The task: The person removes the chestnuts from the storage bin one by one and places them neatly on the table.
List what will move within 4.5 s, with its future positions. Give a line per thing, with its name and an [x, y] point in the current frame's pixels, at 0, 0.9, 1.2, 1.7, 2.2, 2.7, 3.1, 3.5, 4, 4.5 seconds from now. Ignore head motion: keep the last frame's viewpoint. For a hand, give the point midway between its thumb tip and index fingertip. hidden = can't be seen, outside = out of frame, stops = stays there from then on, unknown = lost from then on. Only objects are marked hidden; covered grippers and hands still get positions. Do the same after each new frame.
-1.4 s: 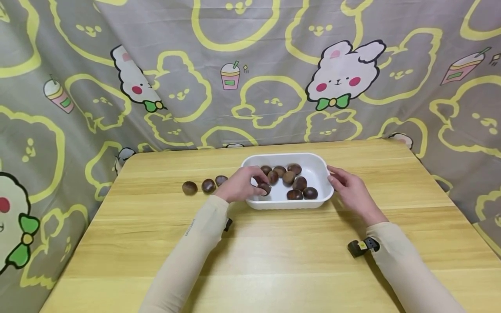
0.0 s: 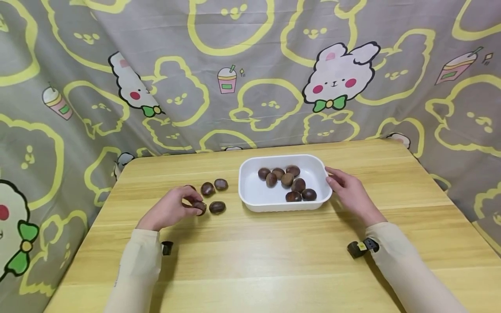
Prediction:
left hand: [201, 209] [197, 215] [196, 214] [194, 212] [193, 204] [228, 187] [264, 183] [288, 190] [294, 196] [295, 198]

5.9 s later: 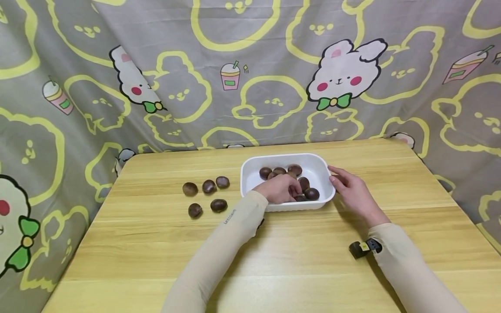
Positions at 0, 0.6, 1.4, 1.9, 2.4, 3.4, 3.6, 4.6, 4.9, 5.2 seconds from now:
glossy reddish-brown chestnut: [300, 197] [300, 197] [271, 177] [249, 179] [233, 182] [185, 198] [179, 202] [181, 211] stops
left hand: [300, 200] [299, 199] [273, 178] [250, 181] [232, 183] [183, 198] [177, 203] [178, 213] stops

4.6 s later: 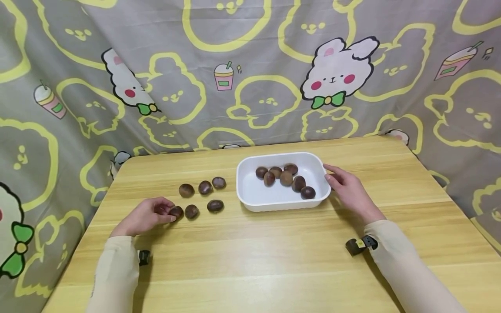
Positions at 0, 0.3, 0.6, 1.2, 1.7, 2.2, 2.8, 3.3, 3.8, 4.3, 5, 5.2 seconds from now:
oval reddish-brown chestnut: [269, 178] [269, 178] [269, 178] [269, 178] [269, 178] [269, 178] [269, 178] [271, 180] [271, 181] [271, 179] [250, 175] [241, 179]
left hand: [174, 215] [173, 215] [172, 214] [172, 193] [209, 179] [255, 177] [270, 176] [273, 180] [274, 183] [276, 180] [254, 176] [244, 179]

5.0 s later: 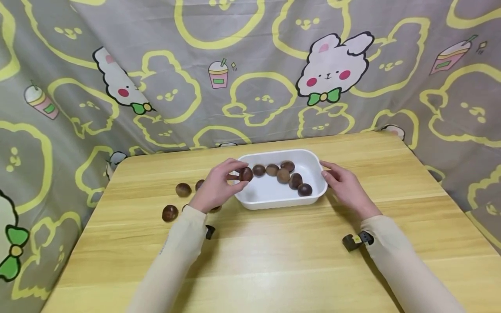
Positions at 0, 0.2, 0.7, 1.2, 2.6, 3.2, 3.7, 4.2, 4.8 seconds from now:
oval reddish-brown chestnut: [246, 174] [237, 178] [220, 187] [213, 208] [210, 226] stops
left hand: [250, 175] [240, 177] [222, 187] [216, 209] [212, 224] [223, 205] [248, 183] [269, 172] [286, 171]

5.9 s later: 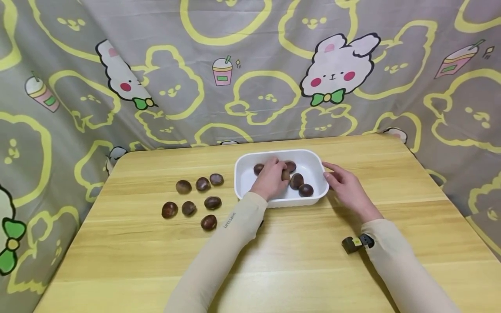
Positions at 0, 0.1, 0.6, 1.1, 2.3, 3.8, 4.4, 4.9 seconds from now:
light brown chestnut: [285, 176] [285, 176] [286, 177] [285, 178] [272, 174] [214, 178] [187, 194] [183, 221]
left hand: [288, 177] [288, 177] [289, 179] [289, 179] [276, 173] [217, 177] [189, 194] [184, 221]

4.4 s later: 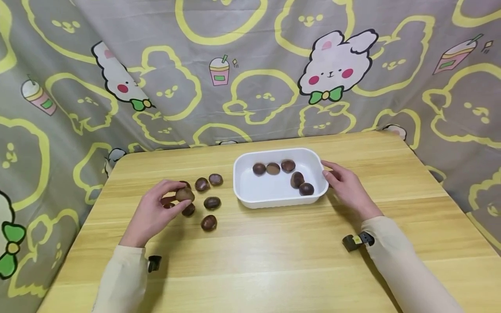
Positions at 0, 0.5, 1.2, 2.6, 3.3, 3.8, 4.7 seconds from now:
light brown chestnut: [185, 195] [182, 222] [184, 231] [191, 228] stops
left hand: [188, 195] [183, 222] [188, 231] [189, 229] [193, 216] [228, 195] [275, 180]

